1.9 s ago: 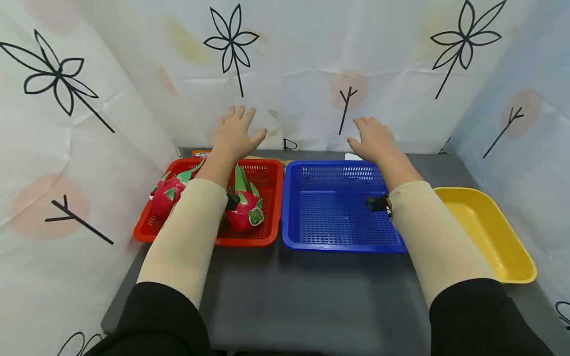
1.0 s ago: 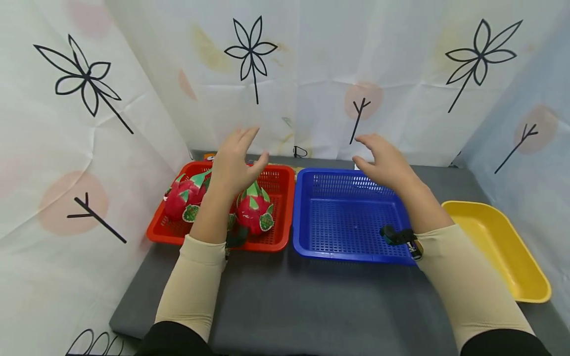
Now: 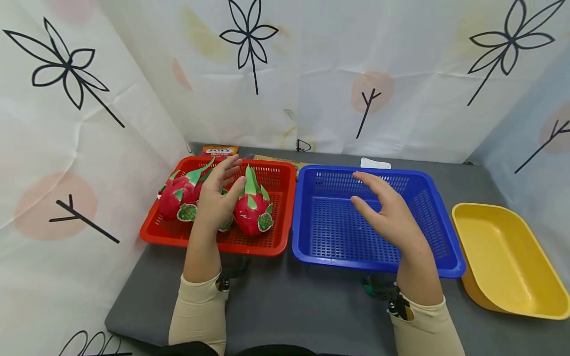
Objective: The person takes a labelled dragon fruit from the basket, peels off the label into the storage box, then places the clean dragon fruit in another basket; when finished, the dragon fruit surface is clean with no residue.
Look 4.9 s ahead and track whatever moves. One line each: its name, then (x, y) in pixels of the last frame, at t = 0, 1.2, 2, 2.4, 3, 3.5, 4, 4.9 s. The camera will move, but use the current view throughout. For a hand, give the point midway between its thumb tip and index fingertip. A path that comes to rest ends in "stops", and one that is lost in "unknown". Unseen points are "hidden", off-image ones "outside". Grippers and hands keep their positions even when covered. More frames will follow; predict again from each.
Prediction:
pink dragon fruit: (253, 209) (253, 209) (253, 209) (250, 212) (253, 211) (252, 213) (257, 189) (340, 206)
round green and white label: (265, 222) (265, 222) (265, 222) (265, 219) (265, 223) (250, 232) (243, 206) (322, 216)
left hand: (240, 165) (241, 177) (203, 168) (201, 168) (200, 169) (203, 169) (205, 169) (227, 172)
right hand: (353, 186) (332, 195) (234, 198) (239, 196) (249, 196) (252, 202) (260, 176) (362, 197)

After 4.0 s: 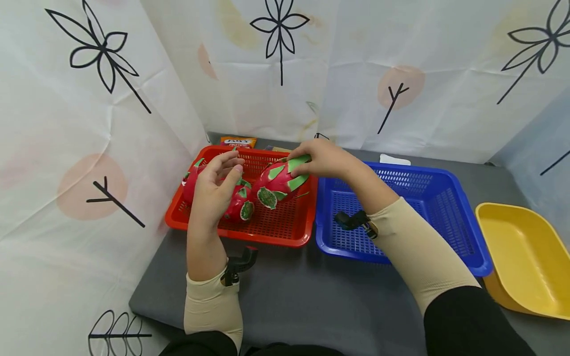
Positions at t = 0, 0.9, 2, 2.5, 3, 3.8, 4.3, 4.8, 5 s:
pink dragon fruit: (281, 181) (367, 201) (399, 305) (378, 283) (370, 264) (370, 271) stops
round green and white label: (267, 198) (347, 211) (380, 316) (360, 288) (354, 267) (357, 276) (358, 276) (359, 269) (360, 270)
left hand: (238, 159) (260, 163) (302, 211) (311, 231) (311, 233) (357, 264) (366, 274) stops
right hand: (288, 168) (395, 193) (428, 302) (401, 280) (393, 258) (393, 265) (392, 265) (406, 263) (404, 272)

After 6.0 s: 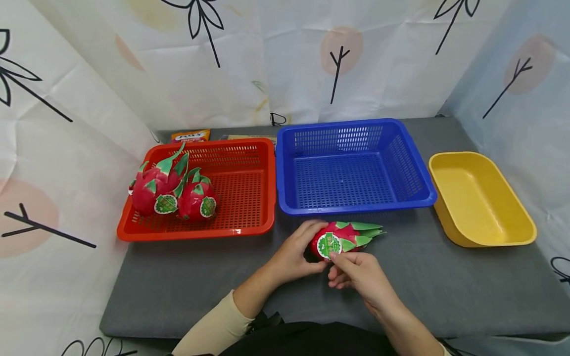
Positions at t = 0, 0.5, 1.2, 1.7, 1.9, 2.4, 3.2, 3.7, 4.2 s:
round green and white label: (330, 245) (330, 242) (332, 241) (331, 241) (331, 241) (329, 241) (338, 230) (399, 196) (450, 168)
right hand: (328, 263) (327, 257) (329, 254) (327, 255) (326, 256) (323, 259) (344, 245) (404, 210) (454, 179)

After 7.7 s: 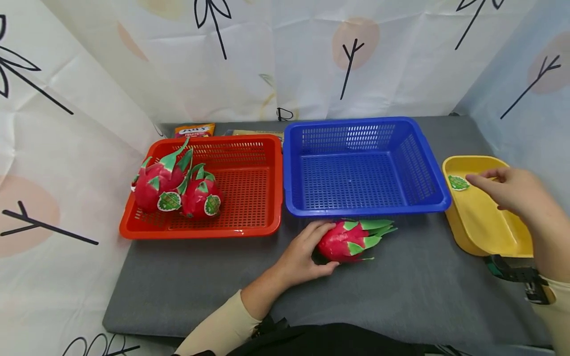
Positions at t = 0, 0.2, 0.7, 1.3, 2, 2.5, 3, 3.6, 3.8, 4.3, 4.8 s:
pink dragon fruit: (348, 240) (347, 241) (347, 240) (349, 243) (353, 243) (364, 260) (349, 232) (342, 169) (337, 145) (326, 138) (327, 149)
left hand: (337, 247) (337, 247) (337, 247) (339, 248) (351, 247) (360, 265) (346, 240) (335, 172) (332, 148) (321, 138) (321, 149)
right hand: (481, 180) (472, 185) (447, 192) (443, 188) (444, 192) stops

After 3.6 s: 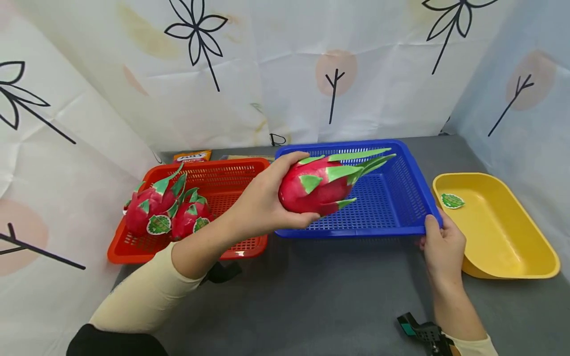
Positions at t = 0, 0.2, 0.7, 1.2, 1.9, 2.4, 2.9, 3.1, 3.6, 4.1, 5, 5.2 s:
pink dragon fruit: (321, 184) (316, 162) (312, 157) (316, 168) (321, 178) (320, 181) (312, 180) stops
left hand: (313, 187) (310, 164) (306, 157) (309, 168) (313, 178) (308, 174) (294, 176) (292, 186) (308, 222) (292, 223) (264, 234) (268, 231)
right hand: (431, 210) (430, 211) (431, 211) (432, 210) (432, 211) (436, 210) (437, 210) (404, 204) (315, 189) (235, 191) (158, 191) (160, 197)

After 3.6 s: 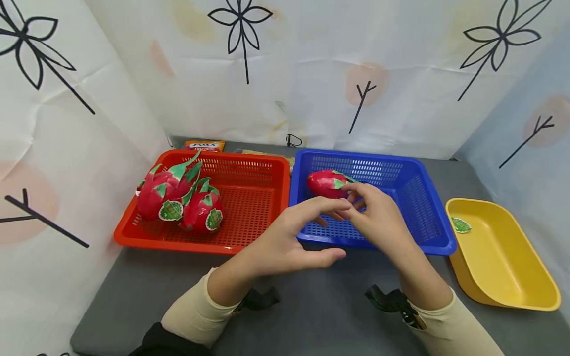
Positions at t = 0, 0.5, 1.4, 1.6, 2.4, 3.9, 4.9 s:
large pink dragon fruit with label: (162, 192) (162, 192) (161, 193) (164, 199) (177, 214) (262, 165) (349, 243)
left hand: (346, 232) (333, 231) (312, 240) (315, 237) (314, 221) (289, 212) (279, 189)
right hand: (341, 197) (260, 189) (176, 177) (177, 184) (174, 196) (293, 153) (396, 237)

